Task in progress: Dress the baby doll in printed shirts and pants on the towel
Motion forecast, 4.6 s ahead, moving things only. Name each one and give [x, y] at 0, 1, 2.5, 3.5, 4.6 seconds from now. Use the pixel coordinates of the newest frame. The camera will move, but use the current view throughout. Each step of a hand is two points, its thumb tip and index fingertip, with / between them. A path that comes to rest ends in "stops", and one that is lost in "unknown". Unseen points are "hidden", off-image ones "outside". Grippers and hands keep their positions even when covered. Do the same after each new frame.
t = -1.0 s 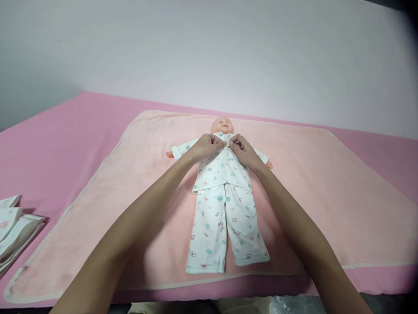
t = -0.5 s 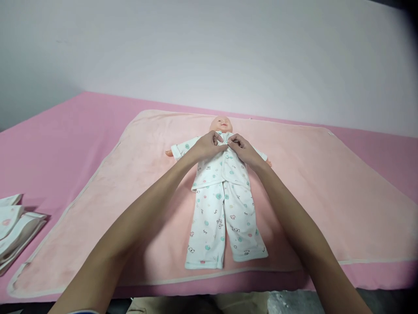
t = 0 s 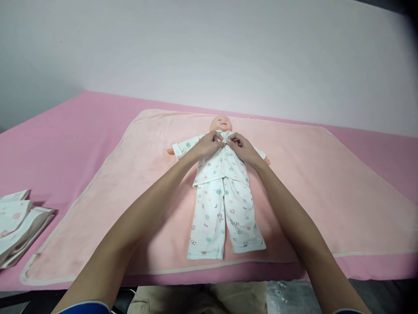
left hand: [224, 145]/[222, 142] [221, 130]/[222, 131] [224, 128]/[219, 132] [222, 135]/[221, 134] [215, 131]/[210, 129]
right hand: [226, 141]/[228, 143] [224, 130]/[226, 130] [224, 135]/[226, 129] [223, 133]/[226, 131] [233, 136]/[235, 133]

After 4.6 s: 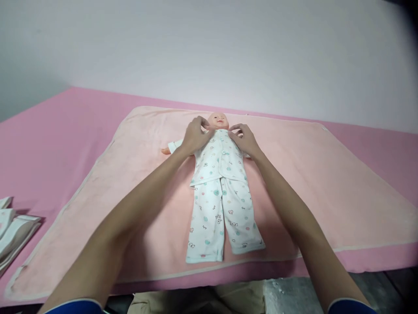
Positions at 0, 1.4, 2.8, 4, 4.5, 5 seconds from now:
right hand: [230, 134]/[232, 131] [253, 159]/[259, 156] [238, 211]/[240, 209] [225, 156]/[226, 157] [223, 158]/[227, 158] [223, 142]/[226, 142]

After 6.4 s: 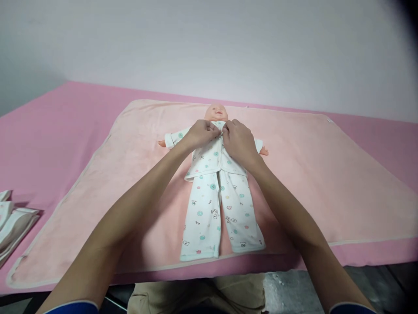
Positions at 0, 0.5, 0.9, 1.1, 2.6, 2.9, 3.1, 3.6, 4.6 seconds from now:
white baby pants with teal print: [219, 211] [219, 211] [219, 211] [219, 211] [219, 211] [218, 199] [220, 202] [222, 235] [227, 274]
right hand: [227, 130]/[223, 135] [222, 125]/[223, 130] [215, 126]/[221, 127] [217, 124]/[222, 127] [274, 160]/[281, 167] [238, 146]/[242, 138] [225, 143]/[234, 142] [231, 192]/[241, 170] [243, 252]/[248, 208]

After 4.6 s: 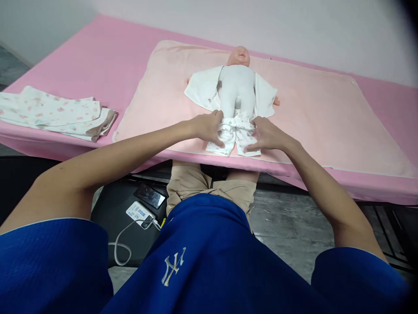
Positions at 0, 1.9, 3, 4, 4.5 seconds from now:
white baby pants with teal print: [235, 134] outside outside outside outside
left hand: [224, 149]/[223, 125] outside unknown

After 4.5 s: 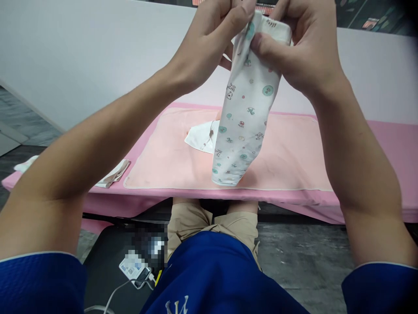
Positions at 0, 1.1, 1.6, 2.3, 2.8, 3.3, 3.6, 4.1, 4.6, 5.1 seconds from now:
baby doll: [218, 144] [218, 144] [218, 144] [218, 144] [223, 138] [225, 137] [234, 134] [225, 134] [227, 138] [226, 141]
white baby shirt with teal print: [206, 138] [206, 138] [206, 138] [206, 138] [220, 133] [218, 136] [219, 139] stops
white baby pants with teal print: [247, 103] [151, 117] [110, 146] [105, 145] stops
left hand: outside/[237, 29] [126, 72]/[115, 76] unknown
right hand: [254, 43]/[275, 46] [167, 145]/[168, 144] [129, 140]/[137, 149] [214, 125]/[213, 125] [211, 132]/[210, 126] [214, 127]/[215, 122] [232, 118]/[231, 115] [225, 121]/[222, 119] [238, 133]/[237, 128] [243, 133]/[240, 130]

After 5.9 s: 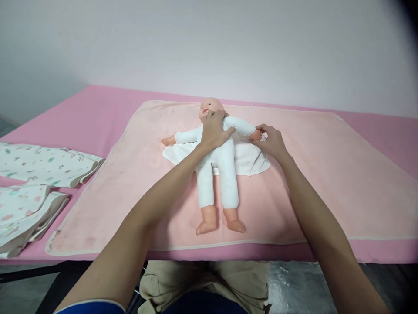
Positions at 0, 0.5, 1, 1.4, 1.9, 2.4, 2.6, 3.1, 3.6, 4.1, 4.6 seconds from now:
baby doll: [217, 150] [218, 154] [220, 151] [295, 143] [354, 162] [355, 166] stops
white baby shirt with teal print: [217, 156] [221, 154] [221, 154] [221, 154] [221, 154] [221, 154] [221, 154] [224, 154] [221, 154] [221, 181] [221, 176]
left hand: [234, 127]/[228, 120] [234, 132]/[234, 121] [195, 139]/[188, 133] [255, 129]/[245, 125] [315, 147]/[306, 142] [259, 163]/[260, 154] [195, 154]/[190, 144] [204, 141]/[203, 141] [193, 172]/[194, 167] [197, 158]/[195, 152] [208, 143]/[194, 141]
right hand: [250, 141]/[253, 133] [261, 140]/[263, 122] [242, 137]/[249, 134] [314, 119]/[321, 118] [365, 127]/[372, 136] [299, 157]/[299, 156] [272, 164]/[279, 165] [252, 146]/[251, 144] [250, 176]/[247, 173] [247, 170]/[247, 164] [245, 151]/[252, 155]

